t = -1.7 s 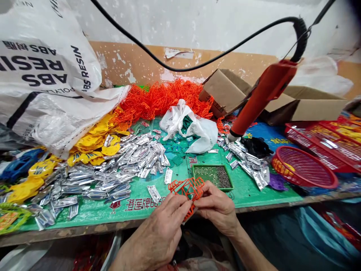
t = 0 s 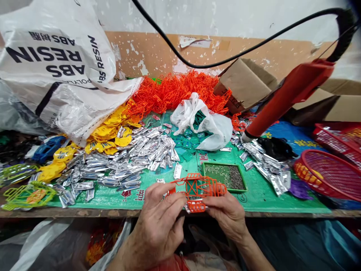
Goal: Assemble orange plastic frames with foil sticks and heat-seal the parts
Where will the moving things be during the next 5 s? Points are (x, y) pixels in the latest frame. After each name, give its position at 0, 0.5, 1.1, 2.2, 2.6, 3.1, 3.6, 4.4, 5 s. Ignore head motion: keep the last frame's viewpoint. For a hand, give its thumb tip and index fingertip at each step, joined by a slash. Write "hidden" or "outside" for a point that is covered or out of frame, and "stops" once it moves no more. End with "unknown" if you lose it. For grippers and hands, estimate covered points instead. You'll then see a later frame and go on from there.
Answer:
orange plastic frame with teal insert: (196, 189) (198, 190) (196, 190) (191, 190) (193, 195) (195, 196) (195, 197) (194, 199) (196, 201)
left hand: (175, 210)/(189, 201) (187, 208)/(196, 209) (187, 207)/(196, 204) (183, 205)/(190, 201) (185, 212)/(196, 213) (189, 216)/(201, 213) (188, 218)/(199, 214) (186, 221)/(199, 217) (190, 225)/(204, 220)
right hand: (207, 208)/(204, 202) (205, 208)/(205, 203) (204, 208)/(204, 204) (200, 209)/(199, 204) (200, 216)/(196, 212) (202, 218)/(199, 214) (201, 222)/(198, 213) (202, 225)/(200, 216) (204, 228)/(203, 224)

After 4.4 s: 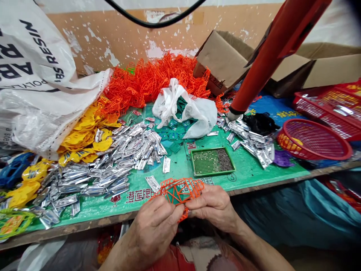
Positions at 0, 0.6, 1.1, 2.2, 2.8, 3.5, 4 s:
orange plastic frame with teal insert: (180, 193) (183, 194) (182, 196) (172, 223) (176, 218) (181, 203) (185, 195)
silver foil-finish stick: hidden hidden hidden (171, 203) (173, 204) (175, 199) (179, 191)
red corded electric screwdriver: (274, 49) (274, 49) (274, 49) (274, 49) (274, 49) (266, 45) (258, 108)
left hand: (174, 217)/(187, 210) (179, 219)/(193, 212) (179, 218)/(193, 211) (177, 197)/(175, 205) (177, 201)/(180, 207) (180, 193)/(177, 203) (185, 186)/(183, 194)
right hand: (190, 218)/(185, 210) (192, 220)/(189, 218) (194, 223)/(192, 224) (174, 190)/(175, 194) (168, 210)/(170, 175) (232, 68)/(236, 57) (221, 128)/(225, 116)

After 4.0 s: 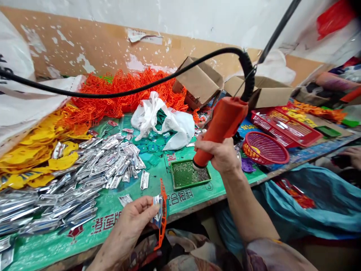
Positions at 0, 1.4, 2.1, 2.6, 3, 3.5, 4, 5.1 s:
orange plastic frame with teal insert: (164, 214) (163, 213) (163, 220) (162, 220) (163, 220) (161, 222) (161, 202) (167, 202)
silver foil-finish stick: (157, 210) (163, 202) (164, 202) (165, 202) (165, 202) (163, 204) (155, 198) (160, 196)
red corded electric screwdriver: (220, 129) (223, 141) hidden hidden (192, 161) (203, 163) (226, 145) (224, 150)
left hand: (164, 204)/(162, 213) (165, 196)/(166, 201) (167, 199)/(168, 202) (167, 200)/(168, 204) (167, 201)/(168, 203) (167, 198)/(168, 202) (159, 194)/(156, 200) (166, 190)/(163, 195)
right hand: (196, 143)/(199, 132) (199, 149)/(205, 148) (178, 169)/(185, 149) (171, 171)/(177, 146) (172, 173)/(177, 162) (167, 181)/(171, 170) (202, 154)/(208, 155) (199, 157)/(208, 154)

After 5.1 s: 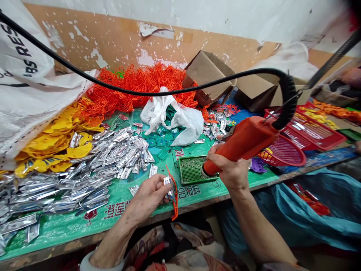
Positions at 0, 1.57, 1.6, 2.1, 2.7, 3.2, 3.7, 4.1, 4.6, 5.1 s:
orange plastic frame with teal insert: (175, 194) (178, 200) (178, 200) (178, 201) (177, 197) (169, 197) (130, 215) (134, 213) (129, 213) (132, 208)
silver foil-finish stick: (169, 188) (175, 188) (175, 188) (175, 187) (171, 189) (159, 197) hidden hidden hidden hidden
silver foil-finish stick: (153, 171) (153, 171) (153, 171) (153, 171) (153, 171) (153, 171) (153, 171) (153, 174) (152, 173) (145, 186)
red corded electric screwdriver: (240, 145) (218, 144) (218, 144) (214, 156) hidden (250, 128) (238, 72) stops
left hand: (175, 183)/(171, 188) (179, 183)/(177, 186) (179, 184)/(177, 186) (179, 184)/(174, 189) (176, 183)/(173, 188) (164, 199)/(164, 185) (125, 198)/(124, 197) (129, 197)/(127, 197) (123, 197)/(125, 196) (123, 194)/(131, 190)
right hand: (209, 153)/(219, 150) (181, 166)/(187, 157) (181, 166)/(187, 157) (176, 176)/(182, 179) (193, 176)/(198, 165) (214, 136)/(224, 134) (195, 147)/(218, 126) (151, 179)/(158, 176) (147, 181)/(149, 165) (142, 189)/(145, 188)

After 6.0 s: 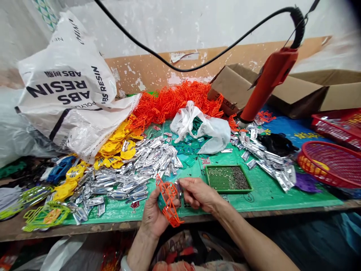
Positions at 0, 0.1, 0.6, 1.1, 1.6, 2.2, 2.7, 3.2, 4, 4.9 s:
orange plastic frame with teal insert: (169, 201) (168, 202) (168, 200) (168, 197) (177, 186) (183, 184) (183, 187) (185, 190) (189, 190) (185, 200)
silver foil-finish stick: hidden hidden hidden hidden hidden hidden (181, 174) (183, 176) (191, 174) (180, 191)
silver foil-finish stick: (179, 190) (177, 189) (176, 185) (176, 189) (176, 193) (182, 192) hidden hidden hidden (188, 210)
left hand: (162, 187)/(164, 188) (161, 187)/(164, 188) (162, 187)/(165, 187) (170, 193)/(163, 182) (180, 205)/(176, 184) (179, 195)/(184, 187) (184, 206)/(187, 198) (183, 208)/(188, 204) (180, 206)/(184, 204) (183, 212)/(193, 213)
right hand: (178, 178)/(178, 189) (177, 179)/(179, 191) (177, 187)/(177, 185) (179, 189)/(180, 193) (182, 194)/(178, 196) (192, 193)/(191, 191) (198, 199)/(195, 199) (199, 204)/(196, 206) (201, 204)/(195, 200) (191, 209)/(192, 212)

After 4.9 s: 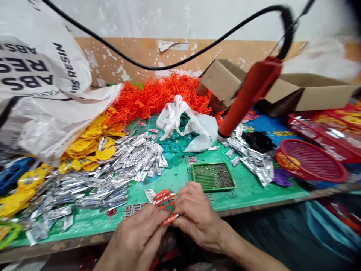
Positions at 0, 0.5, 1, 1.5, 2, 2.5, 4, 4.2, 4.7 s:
orange plastic frame with teal insert: (168, 207) (171, 221) (178, 204) (179, 197) (183, 198) (183, 198) (182, 204) stops
silver foil-finish stick: (170, 219) (178, 204) (176, 196) (177, 192) (181, 192) (181, 192) (184, 195) (183, 195) (184, 198)
red corded electric screwdriver: (248, 96) (248, 96) (252, 105) (256, 114) (264, 140) (260, 143) (261, 143) (253, 142) (253, 147)
left hand: (166, 221)/(177, 221) (180, 213)/(182, 221) (177, 202)/(182, 194) (181, 195)/(180, 188) (184, 195)/(183, 189) (184, 196)/(184, 190) (187, 201)/(192, 202) stops
right hand: (174, 218)/(176, 220) (177, 207)/(181, 202) unknown

